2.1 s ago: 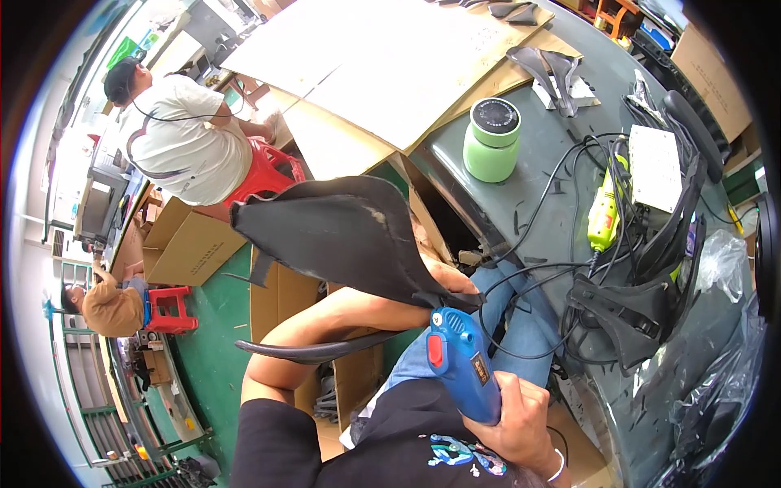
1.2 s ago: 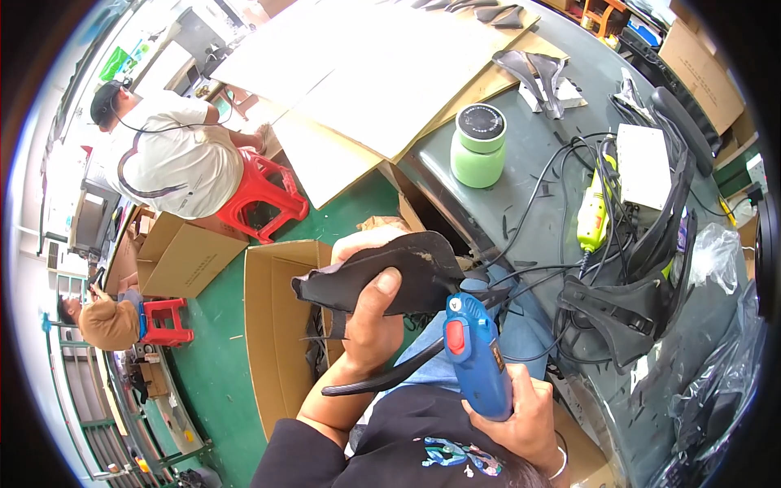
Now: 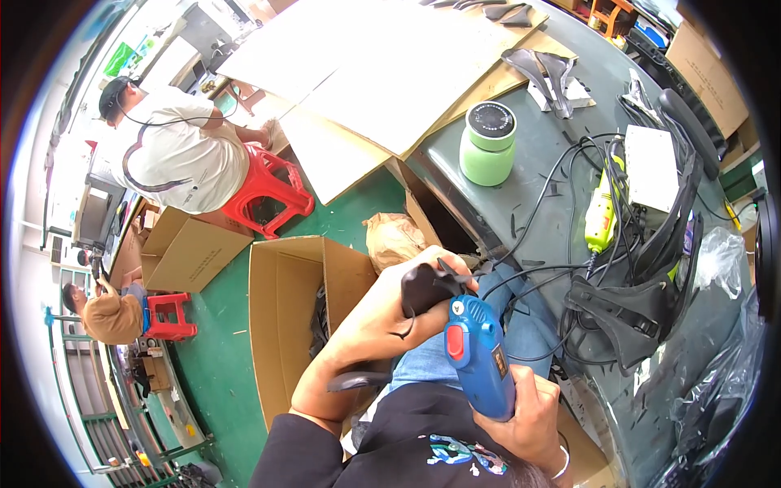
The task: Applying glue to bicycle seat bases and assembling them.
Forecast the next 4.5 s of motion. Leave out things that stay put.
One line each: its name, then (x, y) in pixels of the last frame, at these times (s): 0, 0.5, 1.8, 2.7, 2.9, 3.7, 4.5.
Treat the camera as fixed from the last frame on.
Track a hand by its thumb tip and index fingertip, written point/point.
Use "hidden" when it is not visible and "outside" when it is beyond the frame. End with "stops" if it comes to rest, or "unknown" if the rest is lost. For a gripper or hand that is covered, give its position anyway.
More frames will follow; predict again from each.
blue electric scissors: (478, 355) (537, 315) (505, 347) (487, 350) (477, 351) (505, 334) (494, 358)
black saddle cover: (427, 290) (459, 369) (399, 282) (370, 256) (375, 256) (308, 325) hidden
black saddle cover: (622, 318) (622, 318) (622, 318) (622, 318) (622, 318) (622, 318) (643, 323)
left hand: (452, 303)/(465, 273) (470, 392)/(496, 354) (410, 316)/(418, 270) (412, 286)/(433, 263) (428, 293)/(440, 273) (332, 311)/(338, 308) (615, 317)/(630, 295)
right hand: (477, 407)/(503, 373) (490, 382)/(532, 349) (482, 394)/(520, 365) (487, 396)/(514, 365) (481, 396)/(506, 366) (489, 380)/(516, 355) (483, 400)/(518, 369)

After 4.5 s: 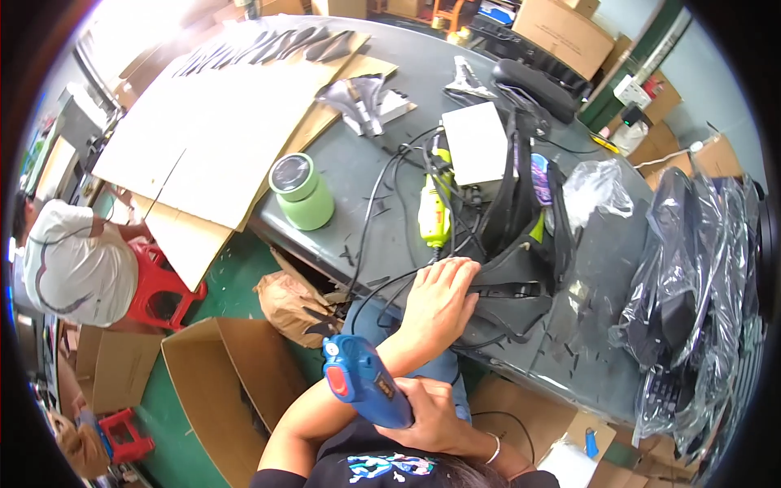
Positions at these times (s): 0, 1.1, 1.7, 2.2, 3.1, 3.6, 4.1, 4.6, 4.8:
blue electric scissors: (365, 381) (469, 281) (362, 367) (357, 370) (453, 269) (388, 344) (367, 371) (372, 367) (371, 365)
black saddle cover: (506, 293) (367, 343) (289, 300) (306, 302) (360, 371) (248, 359) (233, 375) (216, 371) (196, 356)
left hand: (479, 299)/(484, 274) (295, 316)/(356, 308) (244, 380)/(282, 303) (274, 388)/(296, 316) (401, 429)/(413, 417) (249, 371)/(277, 298) (249, 398)/(242, 316) (245, 375)/(260, 304) (235, 352)/(251, 295)
right hand: (376, 419)/(389, 383) (432, 342)/(460, 317) (366, 414)/(387, 378) (361, 419)/(382, 382) (409, 350)/(440, 318) (376, 405)/(404, 363) (376, 419)/(387, 376) (383, 416)/(395, 378) (386, 410)/(399, 379)

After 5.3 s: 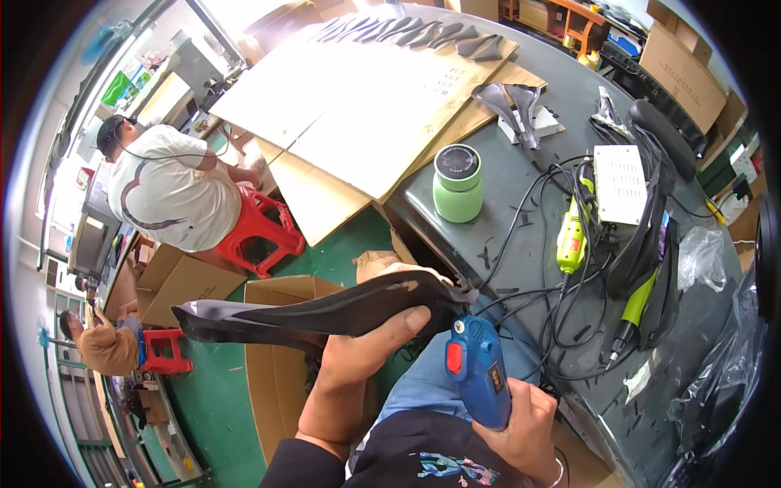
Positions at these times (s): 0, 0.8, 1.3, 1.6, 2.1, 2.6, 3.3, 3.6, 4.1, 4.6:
blue electric scissors: (478, 370) (482, 373) (470, 375) (465, 376) (470, 382) (529, 358) (484, 369) (478, 373) (475, 375) (481, 379)
black saddle cover: (336, 312) (339, 324) (306, 263) (369, 251) (400, 319) (418, 312) (367, 344) (366, 346) (362, 357) (330, 323)
left hand: (416, 311)/(424, 280) (427, 315)/(435, 280) (421, 326)/(425, 291) (427, 328)/(444, 301) (466, 329)/(471, 296) (470, 386)/(471, 365) (397, 309)/(405, 271) (413, 322)/(415, 281) (428, 325)/(431, 293) (407, 326)/(431, 297)
right hand: (479, 416)/(504, 386) (469, 421)/(499, 390) (477, 419)/(498, 390) (467, 422)/(493, 391) (457, 442)/(484, 397) (480, 410)/(515, 387) (475, 415)/(504, 387) (474, 423)/(500, 388) (470, 421)/(499, 388) (484, 424)/(506, 391)

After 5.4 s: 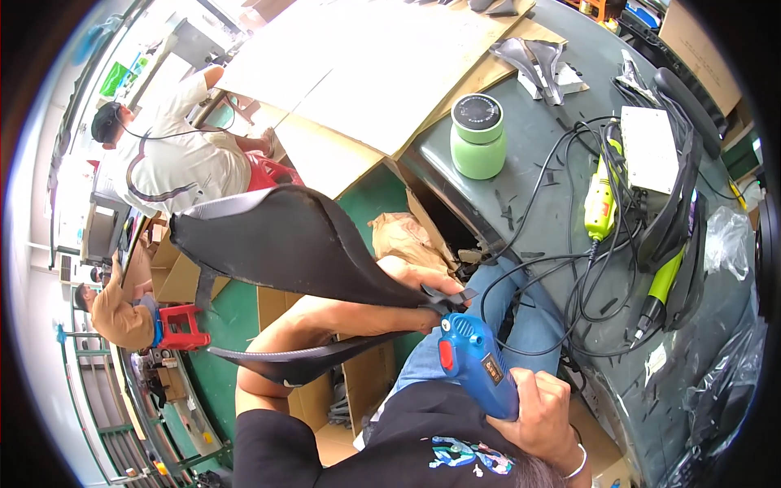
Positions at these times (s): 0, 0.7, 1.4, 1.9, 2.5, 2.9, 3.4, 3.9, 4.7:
blue electric scissors: (477, 365) (483, 345) (490, 348) (487, 343) (482, 350) (481, 359) (612, 285) (546, 324) (512, 345)
black saddle cover: (299, 254) (375, 258) (387, 291) (380, 295) (419, 283) (436, 300) (461, 365) (426, 277) (395, 267)
left hand: (430, 322)/(458, 295) (360, 248)/(359, 200) (422, 289)/(401, 244) (420, 293)/(401, 247) (448, 301)/(467, 263) (450, 322)/(475, 289) (477, 337)/(503, 343) (413, 301)/(433, 271) (396, 304)/(424, 261)
right hand: (491, 412)/(511, 375) (487, 398)/(511, 361) (480, 407)/(509, 366) (485, 395)/(514, 361) (486, 400)/(512, 366) (484, 407)/(514, 375) (546, 351)/(584, 326) (507, 376)/(551, 349) (497, 391)/(535, 368)

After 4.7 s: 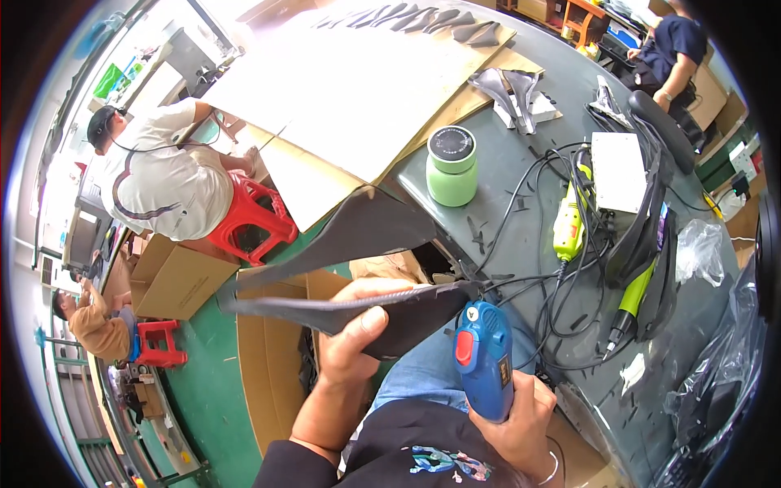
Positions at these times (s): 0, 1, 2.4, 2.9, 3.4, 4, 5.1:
blue electric scissors: (483, 360) (462, 367) (504, 353) (549, 356) (624, 322) (597, 318) (480, 354)
black saddle cover: (372, 287) (333, 267) hidden hidden hidden hidden hidden
black saddle cover: (637, 238) (637, 238) (637, 238) (627, 211) (534, 301) (499, 353) (483, 262)
left hand: (373, 320)/(399, 282) (387, 309)/(383, 293) (567, 281)/(568, 272) (593, 227)/(584, 228) (525, 368)/(531, 375) (471, 321)/(469, 306) (447, 299)/(444, 279)
right hand: (472, 404)/(506, 379) (461, 410)/(486, 380) (478, 396)/(515, 372) (511, 387)/(545, 376) (569, 344)/(602, 340) (553, 359)/(578, 349) (466, 398)/(502, 375)

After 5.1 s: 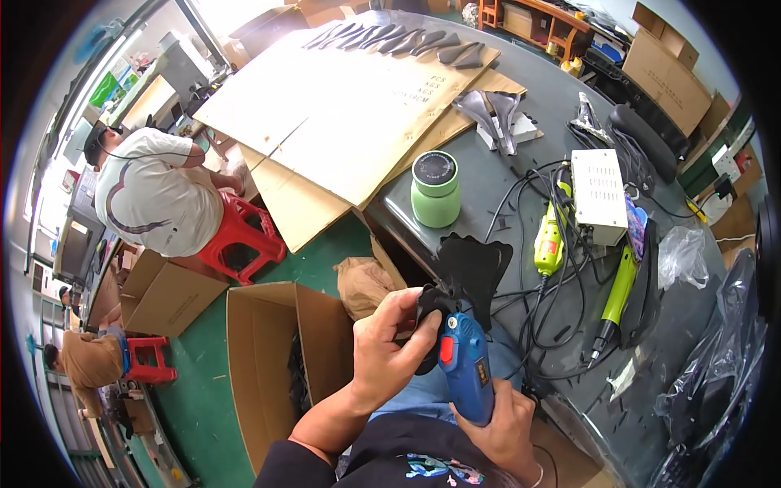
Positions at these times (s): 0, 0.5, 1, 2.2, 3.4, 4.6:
blue electric scissors: (466, 367) (543, 326) (537, 309) (483, 359) (465, 368) (463, 371)
black saddle cover: (464, 281) (499, 324) (479, 384) (371, 316) (327, 307) (303, 275)
left hand: (432, 316)/(429, 298) (461, 352)/(479, 320) (493, 352)/(488, 348) (374, 312)/(410, 262) (415, 306)/(419, 266) (412, 318)/(422, 289)
right hand: (454, 410)/(488, 387) (485, 383)/(529, 354) (497, 372)/(531, 341) (464, 405)/(501, 368) (458, 412)/(491, 379) (459, 422)/(485, 384)

